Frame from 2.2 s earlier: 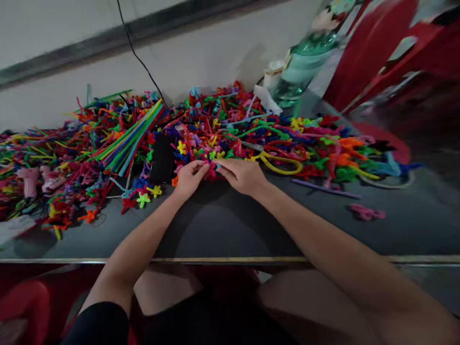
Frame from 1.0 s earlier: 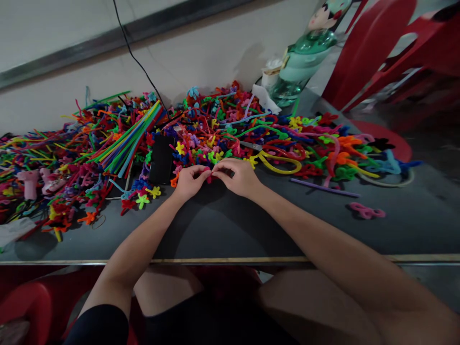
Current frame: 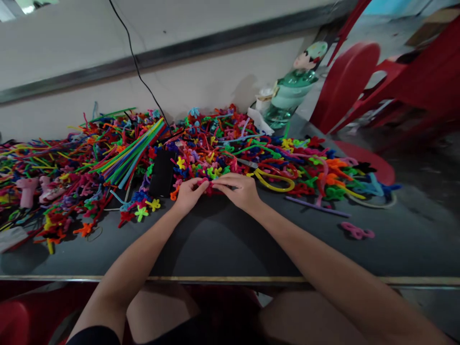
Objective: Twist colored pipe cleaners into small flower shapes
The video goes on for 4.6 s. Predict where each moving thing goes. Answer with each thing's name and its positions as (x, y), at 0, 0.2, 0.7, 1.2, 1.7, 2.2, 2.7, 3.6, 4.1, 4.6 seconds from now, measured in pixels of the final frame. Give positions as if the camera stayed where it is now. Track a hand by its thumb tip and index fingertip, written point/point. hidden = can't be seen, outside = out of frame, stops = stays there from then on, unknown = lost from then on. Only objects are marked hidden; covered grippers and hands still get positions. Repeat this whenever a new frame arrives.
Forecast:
left hand: (208, 181)/(207, 187) (211, 182)/(210, 189) (213, 183)/(213, 191) (207, 179)/(210, 180) (211, 186)/(211, 194) (213, 185)/(211, 194) (217, 189)/(217, 188) (211, 183)/(209, 187) (213, 182)/(210, 185) (215, 182)/(211, 188)
right hand: (213, 184)/(211, 184) (216, 184)/(212, 185) (218, 183)/(214, 185) (214, 192)/(210, 195) (216, 188)/(214, 188) (215, 189)/(213, 187) (218, 185)/(217, 186) (215, 188)/(211, 185) (216, 186)/(214, 186) (217, 186)/(215, 186)

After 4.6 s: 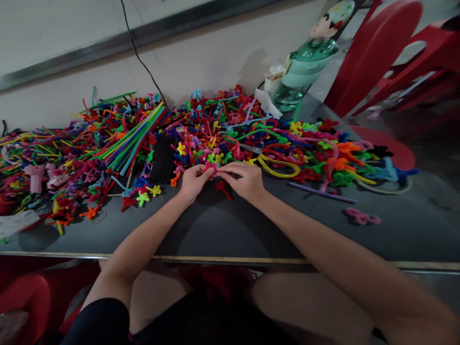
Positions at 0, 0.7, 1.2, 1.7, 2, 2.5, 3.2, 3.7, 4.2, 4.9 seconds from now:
small pink pipe cleaner flower: (212, 169) (210, 170) (210, 169) (212, 171) (212, 171) (216, 177) (215, 175) (212, 164) (214, 168) (212, 170)
left hand: (216, 168)/(211, 174) (214, 168)/(212, 176) (213, 166)/(212, 174) (213, 171)/(212, 173) (212, 170)/(210, 171) (217, 177)/(213, 186) (218, 175)/(212, 183) (210, 166)/(207, 159) (213, 168)/(210, 172) (212, 169)/(211, 170)

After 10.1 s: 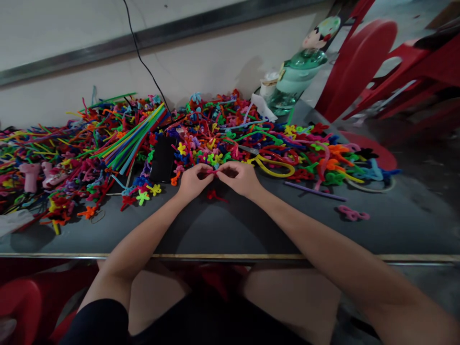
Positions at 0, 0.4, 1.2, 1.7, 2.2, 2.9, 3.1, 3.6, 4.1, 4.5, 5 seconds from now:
right hand: (216, 173)/(217, 174) (217, 176)/(217, 176) (216, 171)/(216, 171) (214, 173)/(212, 172) (214, 173)/(213, 173) (217, 166)/(214, 168) (217, 169)/(214, 172) (214, 177)/(217, 176) (211, 181)/(209, 168) (216, 170)/(212, 163) (218, 176)/(212, 176)

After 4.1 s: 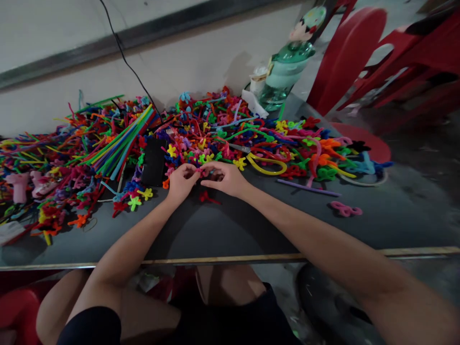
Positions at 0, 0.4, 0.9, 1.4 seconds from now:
left hand: (200, 172)/(198, 172) (202, 173)/(202, 166) (205, 180)/(206, 180) (202, 173)/(201, 165)
right hand: (201, 184)/(199, 170) (206, 172)/(202, 164) (208, 179)/(203, 179) (206, 171)/(200, 169)

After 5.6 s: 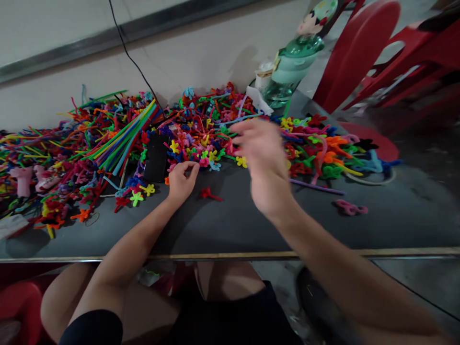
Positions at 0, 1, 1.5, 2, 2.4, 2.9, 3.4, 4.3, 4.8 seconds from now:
small pink pipe cleaner flower: (195, 167) (206, 165) (207, 165) (204, 167) (205, 170) (205, 167) (205, 168) (199, 164) (204, 163)
right hand: (219, 150)/(213, 142) (207, 167)/(203, 164) (205, 165)/(203, 161) (207, 168)/(203, 166) (205, 169)/(203, 164) (207, 168)/(206, 166) (204, 167)/(203, 163) (202, 165)/(200, 165) (207, 164)/(203, 163)

